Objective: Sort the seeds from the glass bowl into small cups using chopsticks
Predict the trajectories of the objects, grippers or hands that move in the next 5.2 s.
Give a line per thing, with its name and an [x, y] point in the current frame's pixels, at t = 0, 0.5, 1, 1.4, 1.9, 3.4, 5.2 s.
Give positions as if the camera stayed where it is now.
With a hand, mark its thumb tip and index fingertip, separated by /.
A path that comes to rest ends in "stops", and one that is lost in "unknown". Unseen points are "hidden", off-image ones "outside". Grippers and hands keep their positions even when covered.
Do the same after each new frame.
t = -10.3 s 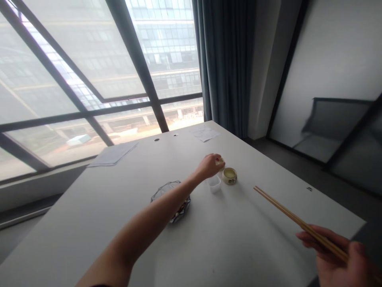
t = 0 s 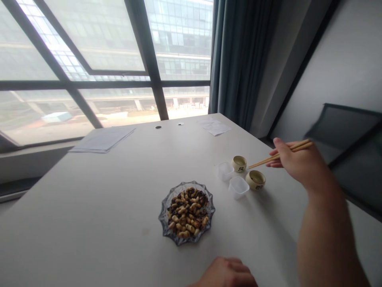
wooden chopsticks: [279, 155] [235, 169] [208, 184] [204, 184] [212, 180] [217, 183] [213, 183]
left hand: outside [249, 273]/[251, 255] [248, 272]/[251, 256] [250, 273]/[251, 256] [248, 272]/[251, 256] [249, 274]/[251, 258] [250, 275]/[252, 258]
right hand: [269, 141]/[270, 154] [220, 156]/[225, 170] [194, 175]/[202, 186] [191, 177]/[201, 189] [199, 170]/[207, 183] [203, 177]/[212, 189] [198, 177]/[207, 190]

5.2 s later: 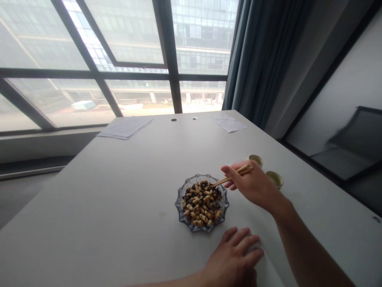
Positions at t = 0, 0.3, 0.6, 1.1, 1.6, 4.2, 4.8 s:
wooden chopsticks: [232, 177] [233, 177] [258, 173] [315, 162] [267, 166] [227, 179] [251, 180]
right hand: [218, 169]/[225, 183] [220, 166]/[225, 180] [243, 159]/[245, 174] [302, 144]/[305, 159] [255, 151]/[252, 164] [213, 171]/[224, 189] unknown

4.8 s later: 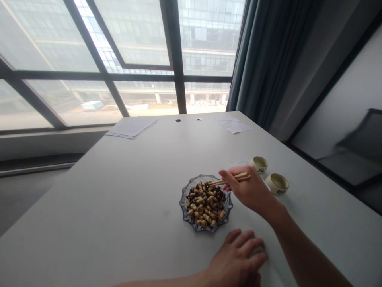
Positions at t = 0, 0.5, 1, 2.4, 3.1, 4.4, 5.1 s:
wooden chopsticks: [257, 181] [288, 183] [349, 204] [252, 221] [254, 223] [263, 189] [248, 190]
left hand: [262, 274]/[265, 258] [262, 275]/[266, 258] [252, 270]/[268, 258] [242, 214]/[242, 206] [242, 212]/[244, 212] [263, 275]/outside [264, 276]/outside

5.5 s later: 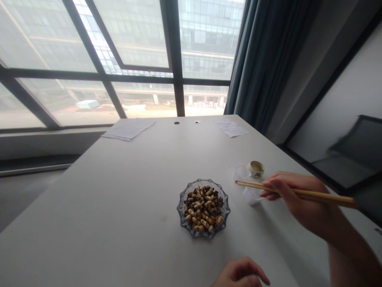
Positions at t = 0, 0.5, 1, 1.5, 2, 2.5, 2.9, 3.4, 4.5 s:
wooden chopsticks: [291, 192] [314, 172] [306, 173] [297, 172] [296, 172] [296, 176] [250, 200] [243, 199] [299, 172]
left hand: [260, 282]/outside [256, 276]/[260, 281] [259, 278]/[262, 284] [259, 279]/[262, 285] [260, 280]/[262, 285] [261, 282]/[263, 286] [260, 281]/outside [260, 281]/outside [258, 278]/[261, 283]
right hand: [268, 181]/[264, 191] [293, 161]/[298, 171] [284, 164]/[291, 173] [280, 161]/[286, 171] [278, 162]/[285, 173] [278, 163]/[273, 173] [233, 194]/[240, 211] [229, 194]/[235, 210] [281, 160]/[287, 171]

